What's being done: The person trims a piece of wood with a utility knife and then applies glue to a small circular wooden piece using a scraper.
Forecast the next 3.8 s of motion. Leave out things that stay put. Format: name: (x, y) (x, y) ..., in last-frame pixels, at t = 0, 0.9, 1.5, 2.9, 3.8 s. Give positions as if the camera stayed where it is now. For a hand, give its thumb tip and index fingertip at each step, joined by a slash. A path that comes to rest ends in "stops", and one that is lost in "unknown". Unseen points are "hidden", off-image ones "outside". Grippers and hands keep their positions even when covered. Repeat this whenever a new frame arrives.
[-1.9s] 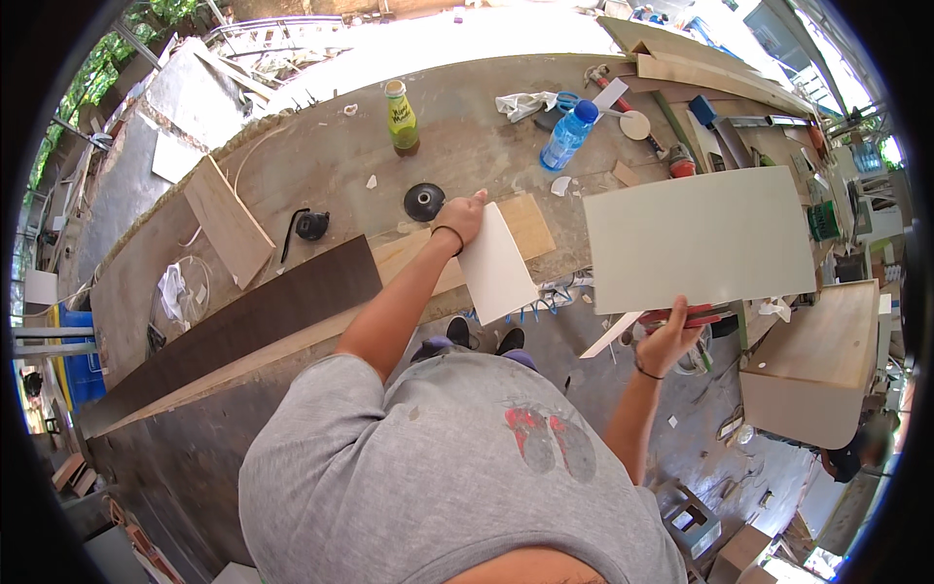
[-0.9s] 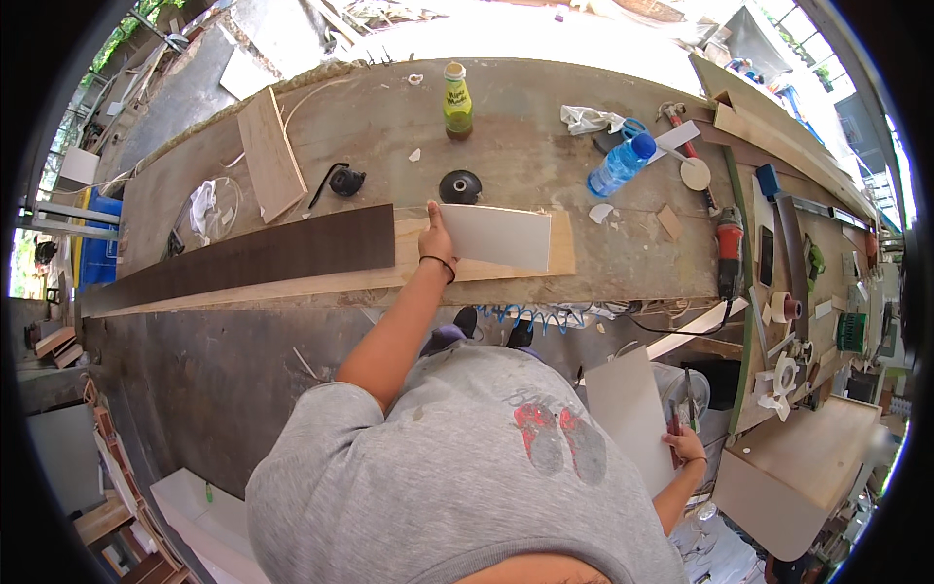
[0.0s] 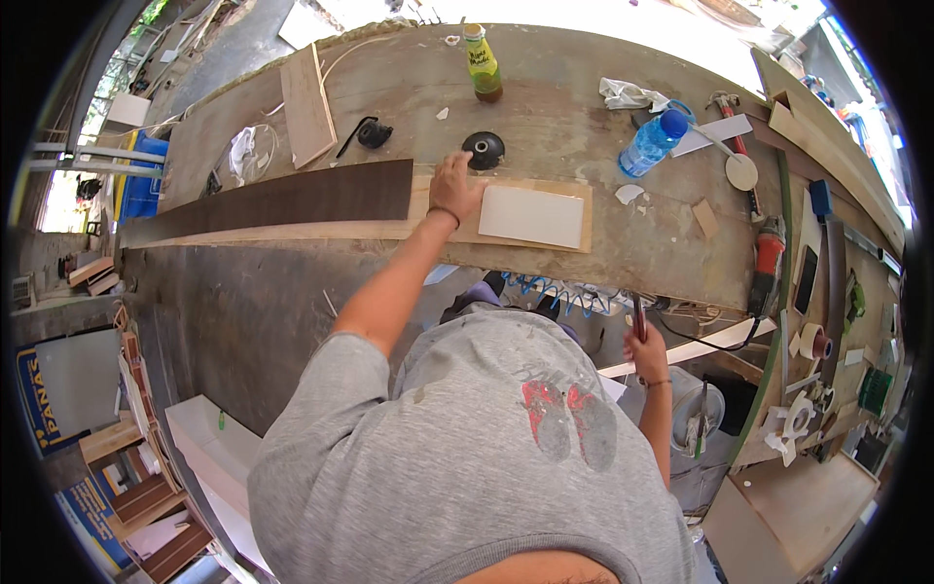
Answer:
red utility knife: (639, 318) (594, 276) (552, 227) (548, 218) (545, 258)
black round grinder backing disc: (483, 149) (512, 208) stops
left hand: (484, 182)/(470, 154) (512, 224)/(515, 190) (509, 244)/(518, 189) (512, 241)/(520, 201) (512, 242)/(521, 201)
right hand: (627, 332)/(630, 335) (574, 280)/(574, 284) (543, 246)/(561, 232) (542, 240)/(555, 234) (534, 285)/(553, 273)

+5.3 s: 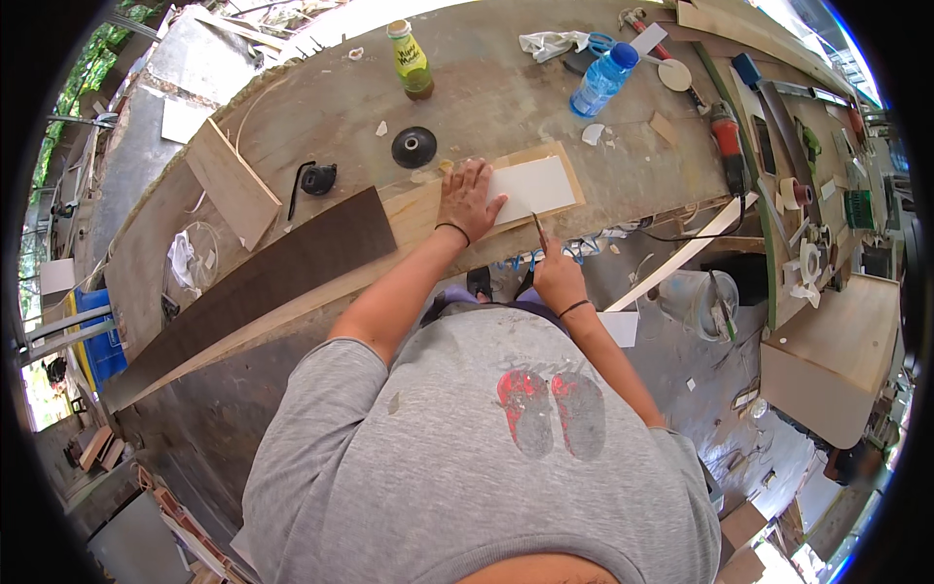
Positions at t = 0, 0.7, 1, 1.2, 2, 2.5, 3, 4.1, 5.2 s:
red utility knife: (540, 234) (534, 184) (532, 181) (529, 181) (530, 192) (540, 232) (532, 174) (528, 170) (575, 231)
left hand: (504, 198)/(487, 165) (500, 185)/(492, 168) (500, 183)/(490, 166) (500, 181)/(492, 164) (495, 170)/(489, 163) (496, 165)/(489, 158) (502, 169)/(496, 161) (500, 169)/(494, 162) (515, 182)/(499, 161)
right hand: (541, 261)/(551, 238) (537, 202)/(545, 195) (537, 201)/(544, 193) (534, 202)/(540, 194) (536, 217)/(543, 208) (543, 256)/(551, 246) (537, 195)/(545, 186) (533, 193)/(541, 182) (565, 247)/(573, 229)

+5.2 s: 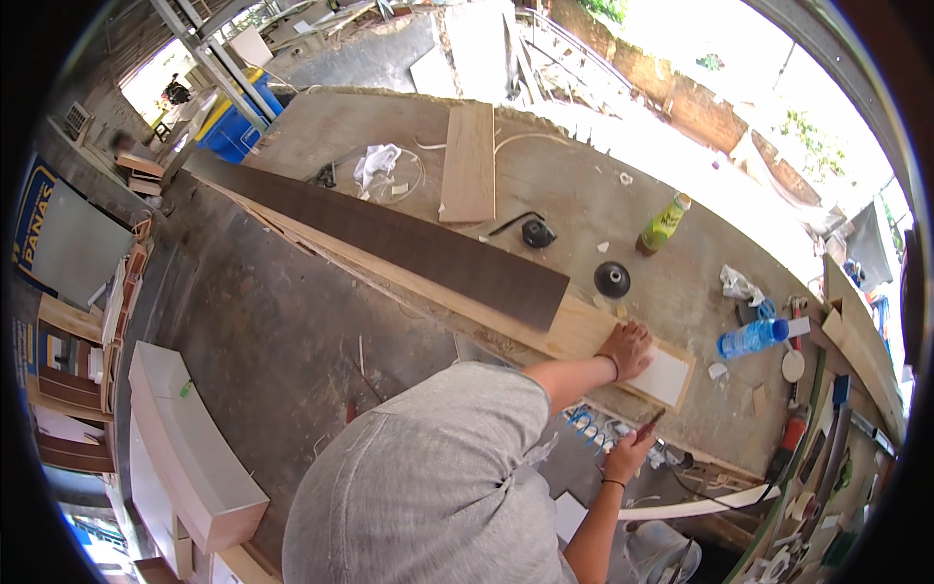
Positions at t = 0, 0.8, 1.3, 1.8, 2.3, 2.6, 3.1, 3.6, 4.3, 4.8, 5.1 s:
small white-faced plywood piece: (652, 371) (655, 377) (658, 367) (669, 360) (621, 361) (647, 368) (625, 399) (623, 395) (632, 310) (622, 334) (624, 368)
red utility knife: (648, 426) (697, 396) (699, 386) (703, 366) (685, 377) (671, 367) (684, 395) (679, 401) (738, 433) (693, 326) (692, 333)
white-faced plywood offcut: hidden hidden hidden hidden hidden hidden hidden (640, 424) (743, 373) stops
left hand: (644, 360)/(645, 337) (635, 402)/(670, 355) (647, 394)/(678, 344) (640, 387)/(668, 335) (644, 337)/(637, 359) (666, 333)/(664, 363) (639, 400)/(631, 401) (649, 373)/(637, 381) (642, 310)/(659, 326) (636, 335)/(652, 366) (637, 361)/(647, 396)
right hand: (633, 432)/(647, 424) (687, 400)/(683, 398) (694, 391)/(686, 380) (691, 375)/(699, 373) (681, 373)/(690, 378) (675, 373)/(682, 380) (682, 400)/(690, 403) (672, 407)/(658, 395) (748, 413)/(741, 413) (678, 338)/(700, 324) (633, 348)/(635, 341)

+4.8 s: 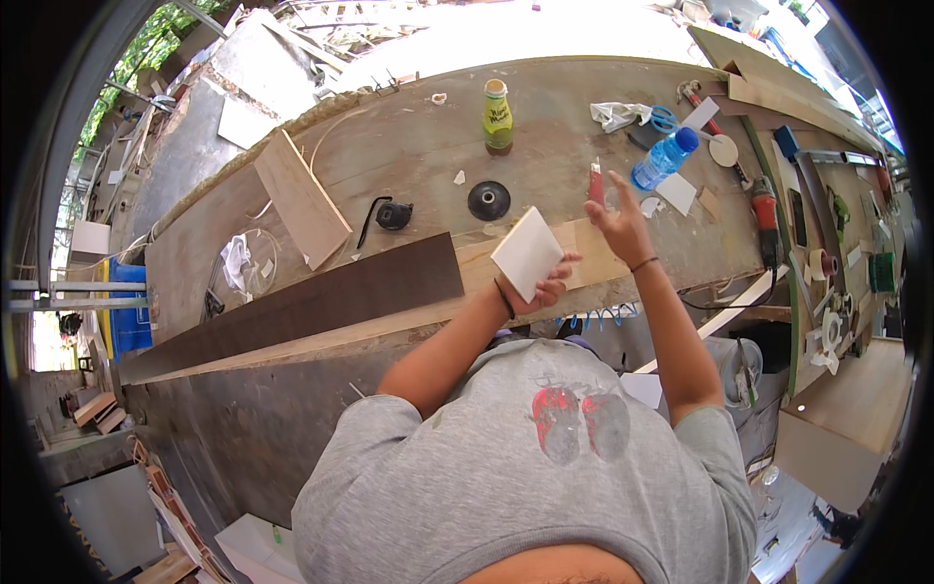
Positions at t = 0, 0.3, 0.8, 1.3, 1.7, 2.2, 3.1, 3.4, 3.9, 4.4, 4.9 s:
small white-faced plywood piece: (527, 254) (547, 290) (562, 264) (531, 241) (547, 268) stops
red utility knife: (595, 187) (613, 203) stops
left hand: (543, 240)/(579, 257) (561, 262)/(591, 289) (529, 237)/(527, 247) (510, 211)/(506, 207) (597, 270)/(601, 261) (598, 410)/(603, 406) (594, 566)/(597, 562) (579, 567)/(583, 559) outside outside outside
right hand: (586, 214)/(601, 184) (543, 266)/(541, 255) (568, 229)/(565, 230) (615, 287)/(609, 293) (619, 416)/(612, 414) (586, 549)/(583, 543) outside outside outside outside outside

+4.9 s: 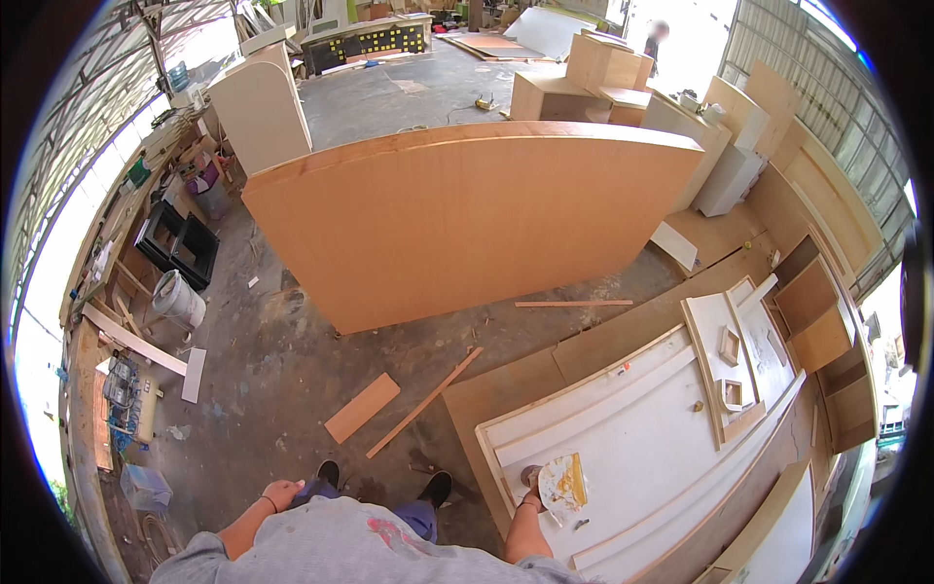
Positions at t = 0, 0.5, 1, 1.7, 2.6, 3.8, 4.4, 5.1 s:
rag-wrapped brown glue bottle: (534, 477) (466, 487) (170, 488) (218, 502) (115, 502) hidden hidden hidden
glue-stained white scraper: (563, 483) (458, 462) (156, 481) (185, 493) (78, 377) hidden hidden hidden
left hand: (304, 484)/(300, 497) (312, 517)/(296, 501) (212, 482)/(210, 460) (238, 490)/(220, 483) (134, 497)/(122, 499) unknown
right hand: (537, 477)/(554, 478) (470, 461)/(471, 447) (224, 486)/(210, 469) (206, 470)/(206, 469) (79, 377)/(77, 368) (58, 406)/(59, 411) (57, 405)/(58, 411) (41, 388)/(41, 390)

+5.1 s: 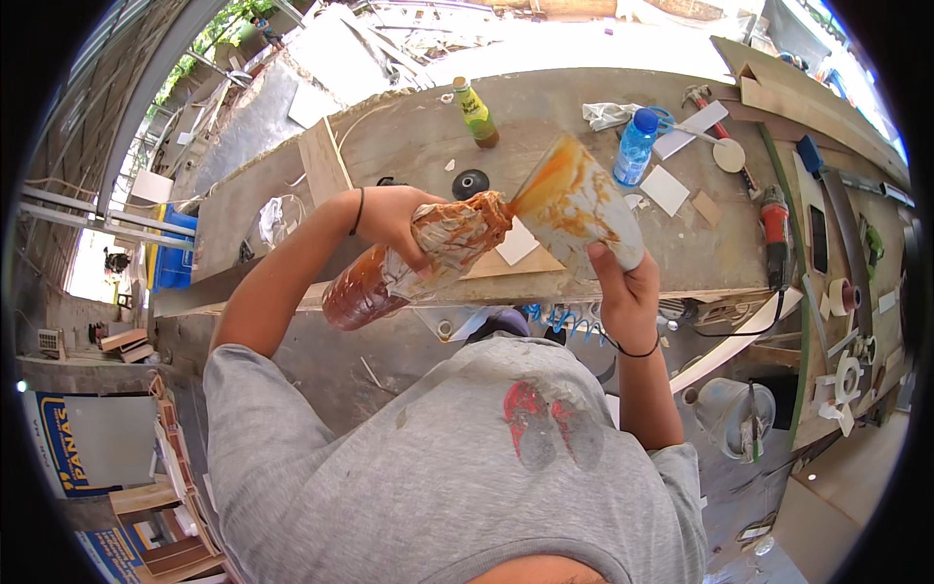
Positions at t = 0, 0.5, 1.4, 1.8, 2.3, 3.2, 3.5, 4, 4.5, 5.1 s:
small white-faced plywood piece: (517, 242) (517, 242) (517, 242) (517, 242) (530, 242) (525, 218) (525, 213) (526, 207) (522, 215) (523, 206)
rag-wrapped brown glue bottle: (416, 258) (407, 171) (398, 136) stops
glue-stained white scraper: (578, 207) (653, 210) (615, 252) (726, 287) (746, 332) (526, 249) (538, 250) (551, 231) (541, 228) (579, 257)
left hand: (420, 272)/(451, 230) (405, 195)/(422, 141) (408, 156)/(385, 133) (470, 229)/(452, 193) (523, 253)/(511, 222) (511, 208)/(528, 205) (513, 204)/(528, 199) (511, 198)/(527, 193) (515, 206)/(529, 201) (504, 194)/(518, 191)
right hand: (595, 244)/(586, 221) (674, 249)/(673, 199) (682, 277)/(638, 226) (759, 344)/(748, 275) (772, 392)/(774, 324) (514, 304)/(520, 247) (526, 300)/(531, 245) (535, 281)/(542, 228) (526, 278)/(532, 230) (558, 301)/(570, 263)

